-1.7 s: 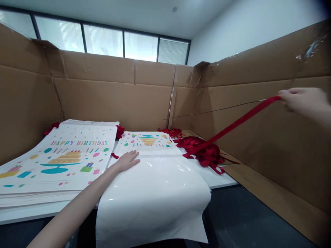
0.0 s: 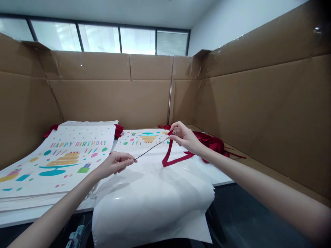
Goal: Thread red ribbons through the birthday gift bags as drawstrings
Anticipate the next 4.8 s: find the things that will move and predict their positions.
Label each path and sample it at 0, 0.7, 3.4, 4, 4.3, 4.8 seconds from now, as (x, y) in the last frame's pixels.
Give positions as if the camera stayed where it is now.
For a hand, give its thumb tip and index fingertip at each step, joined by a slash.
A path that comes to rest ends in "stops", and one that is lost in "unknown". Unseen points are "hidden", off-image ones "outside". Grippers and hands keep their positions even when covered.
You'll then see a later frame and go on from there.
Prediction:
red satin ribbon: (166, 163) (161, 167) (93, 166) (96, 167) (88, 159) (89, 166)
white birthday gift bag: (154, 192) (154, 192) (194, 147) (190, 197) (183, 187) (173, 180)
left hand: (133, 160)/(136, 164) (138, 156)/(138, 156) (85, 130)/(83, 134) (85, 132)/(83, 135) (73, 126)/(71, 129) (99, 139)/(96, 143)
right hand: (169, 136)/(171, 133) (159, 140)/(162, 140) (131, 157)/(133, 157) (129, 177)/(129, 165) (129, 167)/(129, 156) (119, 154)/(118, 154)

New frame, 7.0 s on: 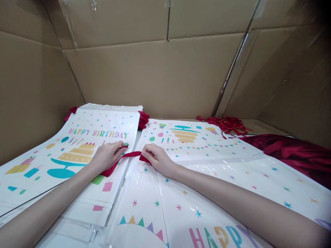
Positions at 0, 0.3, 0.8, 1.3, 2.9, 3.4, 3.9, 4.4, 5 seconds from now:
red satin ribbon: (111, 170) (111, 170) (115, 166) (117, 170) (134, 194) (132, 196) (133, 194) (136, 193) (135, 198)
long thin threading wire: (56, 186) (52, 188) (57, 183) (63, 177) hidden (114, 153) (114, 153) (106, 155) (92, 149)
left hand: (126, 148)/(125, 150) (126, 148)/(124, 150) (126, 147)/(125, 149) (130, 142)/(128, 144) unknown
right hand: (143, 151)/(147, 158) (141, 153)/(146, 161) (158, 170)/(162, 172) (162, 176)/(167, 171) (165, 174)/(166, 177) (166, 178)/(163, 180) (164, 176)/(159, 175) stops

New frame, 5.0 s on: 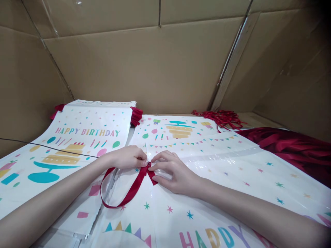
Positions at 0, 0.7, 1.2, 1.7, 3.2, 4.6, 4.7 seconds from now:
red satin ribbon: (123, 202) (128, 195) (129, 193) (127, 193) (129, 182) stops
long thin threading wire: (72, 152) (77, 148) (81, 150) (87, 147) (95, 155) (92, 159) (92, 159)
left hand: (146, 164)/(137, 167) (148, 164)/(139, 168) (152, 165)/(139, 166) (149, 164)/(145, 162) (147, 159)/(145, 162) (143, 163)/(139, 163) (141, 161)/(139, 163)
right hand: (154, 178)/(149, 173) (154, 177)/(150, 165) stops

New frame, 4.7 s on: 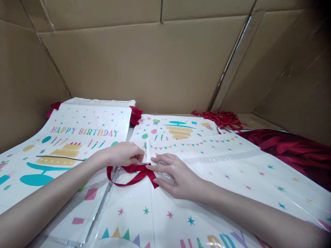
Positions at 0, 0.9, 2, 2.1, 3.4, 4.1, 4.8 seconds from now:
red satin ribbon: (127, 184) (129, 185) (128, 178) (128, 177) (119, 179) (121, 170) (125, 178)
long thin threading wire: (89, 161) (90, 149) (89, 159) (90, 160) (96, 159) (106, 159) (108, 162)
left hand: (140, 162)/(138, 165) (133, 159)/(132, 163) (139, 162)/(139, 168) (140, 162)/(141, 167) (142, 163)/(138, 166) (130, 161)/(128, 163) (126, 162)/(127, 164)

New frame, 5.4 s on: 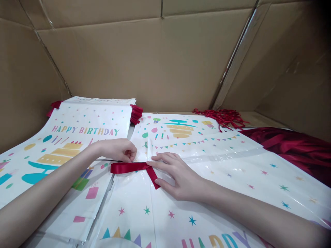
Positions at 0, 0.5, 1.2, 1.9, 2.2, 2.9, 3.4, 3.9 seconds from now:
red satin ribbon: (129, 167) (136, 168) (141, 166) (139, 165) (140, 165) (145, 166) (146, 166) (149, 169)
left hand: (131, 162)/(131, 164) (133, 163)/(133, 165) (150, 158)/(144, 163) (135, 158)/(131, 163) (130, 160)/(132, 165) (138, 160)/(138, 164) (133, 165)/(135, 165) (138, 164)/(139, 164)
right hand: (158, 181)/(147, 165) (158, 181)/(148, 161) (158, 181)/(151, 165) (156, 181)/(147, 165) (157, 181)/(147, 164) (157, 181)/(148, 154) (157, 180)/(148, 154) (157, 180)/(149, 163)

